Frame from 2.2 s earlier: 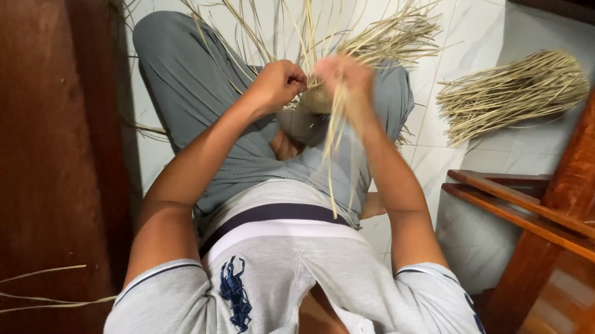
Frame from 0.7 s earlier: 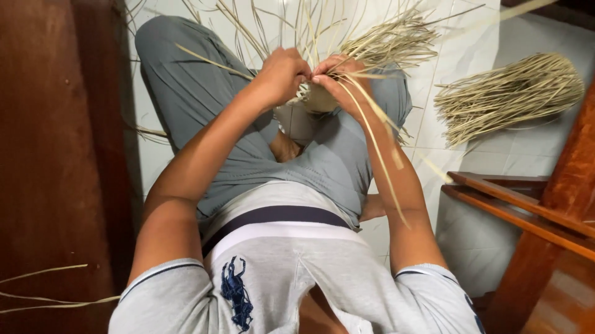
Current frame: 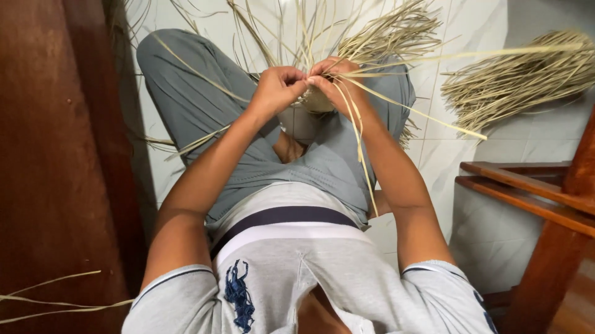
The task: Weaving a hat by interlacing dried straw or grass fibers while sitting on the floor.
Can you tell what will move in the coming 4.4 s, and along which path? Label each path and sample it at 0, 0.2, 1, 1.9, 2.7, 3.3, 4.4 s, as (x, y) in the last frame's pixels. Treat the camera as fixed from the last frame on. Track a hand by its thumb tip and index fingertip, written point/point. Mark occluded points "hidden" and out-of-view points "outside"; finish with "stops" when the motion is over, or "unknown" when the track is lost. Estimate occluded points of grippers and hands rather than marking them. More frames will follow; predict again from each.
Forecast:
right hand: (312, 80)/(311, 78) (307, 85)/(310, 85) (311, 85)/(316, 81) (317, 60)/(324, 54) (322, 79)/(322, 85) (322, 88)/(319, 92) (322, 70)/(326, 74)

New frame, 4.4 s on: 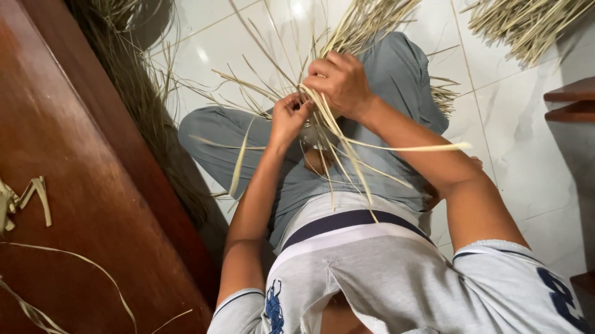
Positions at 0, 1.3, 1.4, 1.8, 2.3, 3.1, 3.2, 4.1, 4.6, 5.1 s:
partly woven straw hat: (320, 109) (320, 113) (320, 112) (322, 110) (322, 108) (322, 94) stops
left hand: (309, 106)/(310, 100) (311, 102)/(307, 99) (310, 97)/(309, 101) (313, 104)/(314, 106) (318, 104)/(309, 99) (308, 95)/(302, 104) (308, 91)/(303, 104) (310, 88)/(308, 87) (316, 88)/(312, 81) (317, 88)/(313, 79)
right hand: (306, 83)/(312, 84) (317, 104)/(318, 102) (317, 106)/(319, 107) (306, 77)/(310, 80) (314, 99)/(317, 94) (332, 122)/(326, 118) (321, 111)/(328, 109) (325, 76)/(324, 72) (328, 75)/(326, 71) (322, 78)/(323, 76)

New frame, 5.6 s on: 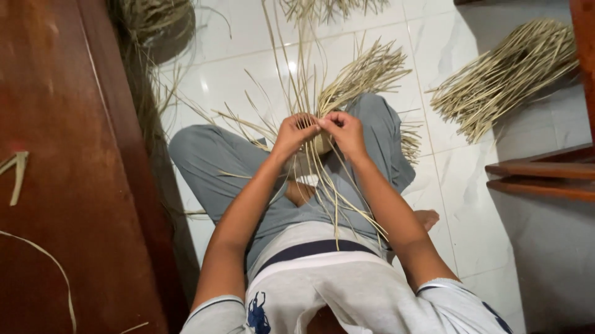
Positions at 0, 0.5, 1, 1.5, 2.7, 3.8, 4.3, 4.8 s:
left hand: (320, 128)/(318, 122) (327, 125)/(315, 115) (278, 132)/(274, 126) (293, 145)/(291, 142) (292, 142)/(292, 141) (302, 152)/(302, 149) stops
right hand: (320, 122)/(323, 121) (254, 178)/(251, 172) (333, 140)/(333, 150) (315, 145)/(311, 151) (333, 135)/(338, 129) (329, 137)/(328, 147) (321, 144)/(324, 149) (316, 151)/(322, 155)

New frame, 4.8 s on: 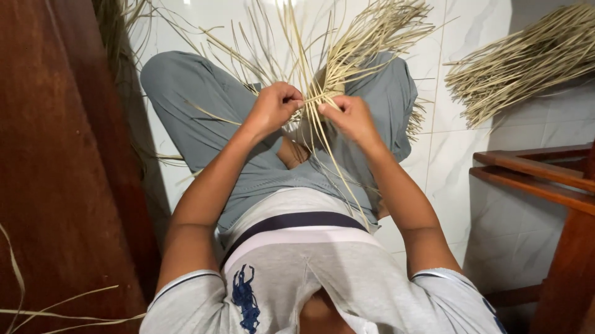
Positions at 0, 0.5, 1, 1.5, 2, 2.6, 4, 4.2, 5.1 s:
left hand: (301, 105)/(302, 103) (301, 104)/(303, 100) (293, 97)/(299, 97) (293, 97)/(299, 97) (298, 98)/(304, 98) (298, 98)/(303, 98) (284, 88)/(286, 84) stops
right hand: (319, 109)/(324, 114) (320, 105)/(319, 107) (312, 113)/(314, 93) (352, 84)/(347, 92) (330, 94)/(332, 105) (326, 101)/(327, 105) (290, 83)/(299, 78) (292, 88)/(301, 83) (298, 83)/(299, 74)

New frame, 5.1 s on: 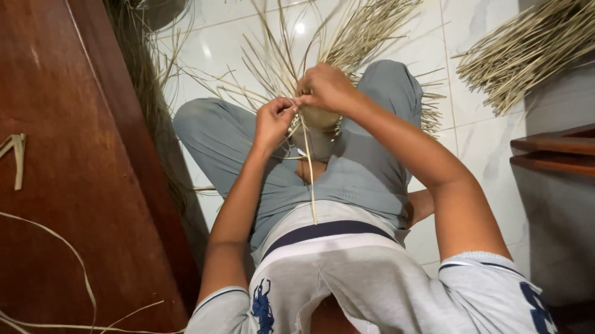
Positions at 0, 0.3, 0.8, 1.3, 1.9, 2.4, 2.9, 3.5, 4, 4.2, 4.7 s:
left hand: (295, 111)/(295, 108) (295, 109)/(295, 108) (303, 114)/(303, 115) (305, 108)/(304, 112) (311, 110)/(307, 112) (311, 112)/(309, 113) (313, 109)/(311, 114) (316, 114)/(313, 115) (318, 115)/(318, 113) (315, 114)/(317, 106) (315, 113)/(319, 110)
right hand: (302, 103)/(301, 95) (298, 105)/(302, 101) (290, 100)/(299, 93) (309, 113)/(312, 106) (308, 99)/(313, 87) (314, 118)/(318, 110) (320, 114)/(324, 112) (317, 109)/(325, 102) (313, 92)/(320, 96) (318, 98)/(323, 91) (326, 100)/(327, 102)

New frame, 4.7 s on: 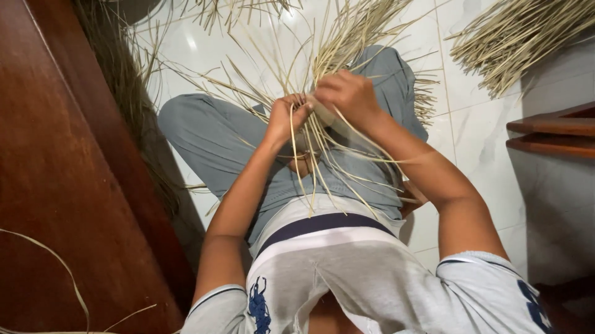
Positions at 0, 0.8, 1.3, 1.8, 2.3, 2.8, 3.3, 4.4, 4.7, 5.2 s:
partly woven straw hat: (319, 111) (319, 110) (321, 111) (321, 101) (317, 105) (318, 104) (317, 103) (308, 104) (313, 102) (315, 113)
left hand: (308, 107)/(313, 105) (313, 99)/(306, 99) (315, 105)/(313, 111) (313, 98)/(306, 104) (269, 63)/(274, 69) (317, 103)/(313, 99) (317, 99)/(312, 91) (272, 107)/(270, 106) (283, 95)/(270, 87) (296, 124)/(295, 123)
right hand: (318, 95)/(320, 96) (314, 104)/(318, 98) (311, 97)/(313, 92) (311, 128)/(328, 127) (313, 130)/(329, 141) (321, 86)/(324, 88) (323, 88)/(325, 82) (327, 94)/(326, 82) (324, 102)/(322, 119) (324, 110)/(320, 121)

